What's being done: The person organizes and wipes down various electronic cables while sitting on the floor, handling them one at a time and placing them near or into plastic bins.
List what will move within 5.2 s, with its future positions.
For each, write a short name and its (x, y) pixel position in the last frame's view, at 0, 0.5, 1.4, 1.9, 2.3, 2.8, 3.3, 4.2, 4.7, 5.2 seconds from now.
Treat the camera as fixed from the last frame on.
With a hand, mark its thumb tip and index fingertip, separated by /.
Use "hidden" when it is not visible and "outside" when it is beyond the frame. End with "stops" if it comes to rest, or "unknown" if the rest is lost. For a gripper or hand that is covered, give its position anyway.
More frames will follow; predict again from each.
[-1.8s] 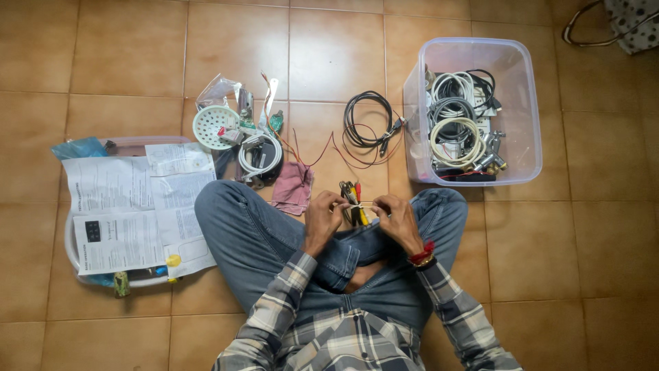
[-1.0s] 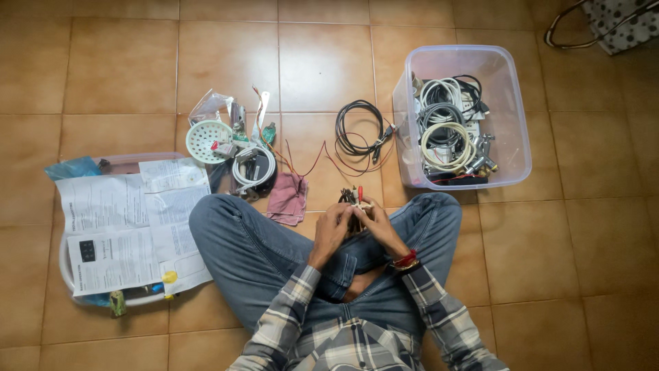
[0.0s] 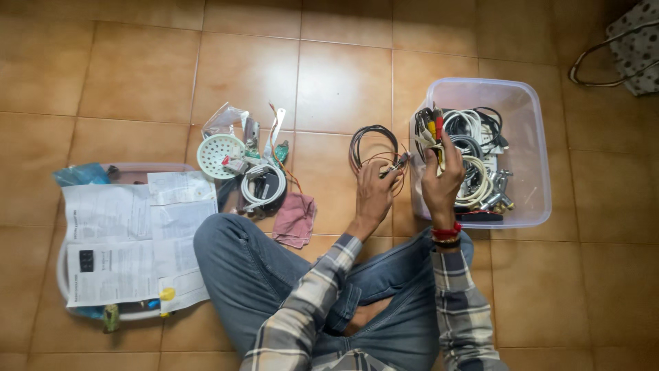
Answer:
black RCA cable bundle with red and yellow plugs: (430, 134) (380, 167) (378, 178) stops
pink cloth: (295, 220) (295, 220) (314, 216) (346, 234) (344, 247) (343, 237) (372, 221) (384, 245) (349, 252) (342, 226)
coiled white cable: (264, 185) (264, 185) (273, 174) (319, 194) (330, 210) (353, 219) (359, 238) (383, 170) stops
twisted orange wire: (277, 155) (277, 155) (277, 155) (277, 155) (277, 155) (277, 155) (277, 155) (277, 155) (274, 163) (295, 193)
thin red and black wire: (371, 167) (379, 181) (391, 201) stops
left hand: (394, 180)/(396, 172) (373, 206)/(379, 183) (281, 191)/(280, 183) (293, 208)/(301, 198) (311, 236)/(316, 223) (335, 265)/(338, 243) (345, 281)/(355, 261) (344, 195)/(345, 187) (288, 181)/(286, 180) (319, 248)/(330, 232)
right hand: (429, 151)/(442, 131) (383, 190)/(380, 168) (315, 206)/(321, 205) (346, 220)/(349, 214) (345, 249)/(343, 238) (343, 248)/(350, 229) (372, 226)/(377, 217) (391, 240)/(394, 228) (357, 242)/(357, 233) (341, 237)/(349, 216)

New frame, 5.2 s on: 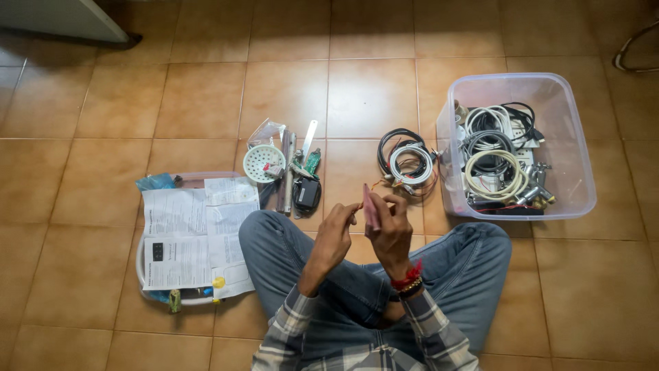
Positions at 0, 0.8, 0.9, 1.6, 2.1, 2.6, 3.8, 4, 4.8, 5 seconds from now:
pink cloth: (371, 210) (412, 221) (427, 215) (438, 206) (454, 235) (424, 239) (391, 237) (386, 237) (393, 219) (389, 221)
twisted orange wire: (330, 183) (380, 239) (386, 237) (407, 222) (418, 178) (442, 163) stops
small white adapter: hidden hidden hidden hidden hidden hidden hidden hidden (356, 197) (372, 213)
left hand: (347, 220)/(357, 206) (355, 257)/(367, 243) (349, 261)/(365, 245) (400, 231)/(404, 231) (422, 151)/(426, 150) (382, 149)/(384, 143) (281, 163)/(267, 154) (283, 155)/(269, 151) (345, 195)/(347, 197) (370, 215)/(371, 214)
right hand: (367, 212)/(374, 192) (402, 228)/(400, 220) (418, 219)/(416, 211) (430, 216)/(427, 206) (477, 229)/(473, 219) (454, 228)/(428, 217) (401, 220)/(378, 222) (396, 219)/(374, 223) (392, 221)/(400, 208) (383, 228)/(390, 213)

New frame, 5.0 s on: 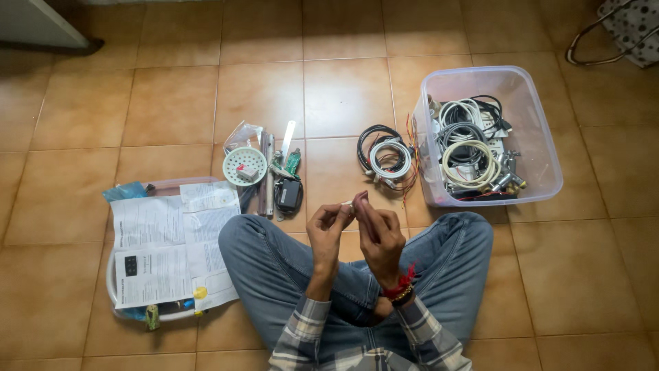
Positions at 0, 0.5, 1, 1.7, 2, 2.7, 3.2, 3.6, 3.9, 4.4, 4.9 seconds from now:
pink cloth: (364, 210) (383, 201) (373, 202) (373, 205) (370, 203) (392, 198) (398, 192) (392, 216) (389, 221) (390, 219) (383, 202)
small white adapter: (347, 205) (365, 205) (375, 201) (377, 198) (372, 200) (380, 199) (381, 201) (387, 201) stops
left hand: (345, 208)/(346, 207) (354, 210)/(353, 208) (363, 209)/(362, 208) (359, 220)/(367, 210) (360, 222)/(365, 209) (366, 209)/(366, 207) (362, 211)/(366, 210) (369, 213)/(371, 210) stops
right hand: (358, 218)/(364, 202) (379, 209)/(378, 193) (380, 212)/(378, 198) (384, 214)/(374, 201) (382, 215)/(375, 199) (389, 214)/(389, 201) (400, 202)/(399, 186) (380, 209)/(377, 195) (390, 204)/(380, 201) (388, 208)/(383, 198) (383, 216)/(387, 206)

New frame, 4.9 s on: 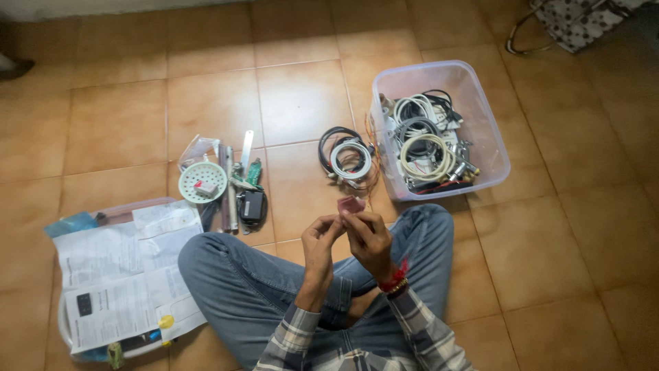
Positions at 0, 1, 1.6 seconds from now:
pink cloth: (350, 207) (400, 224) (370, 226)
small white adapter: (352, 207) (377, 195) (367, 194)
left hand: (338, 219)/(342, 218) (373, 201)/(369, 199) (214, 193)/(198, 184)
right hand: (352, 221)/(354, 211) (411, 216)/(411, 215) (379, 217)/(379, 215)

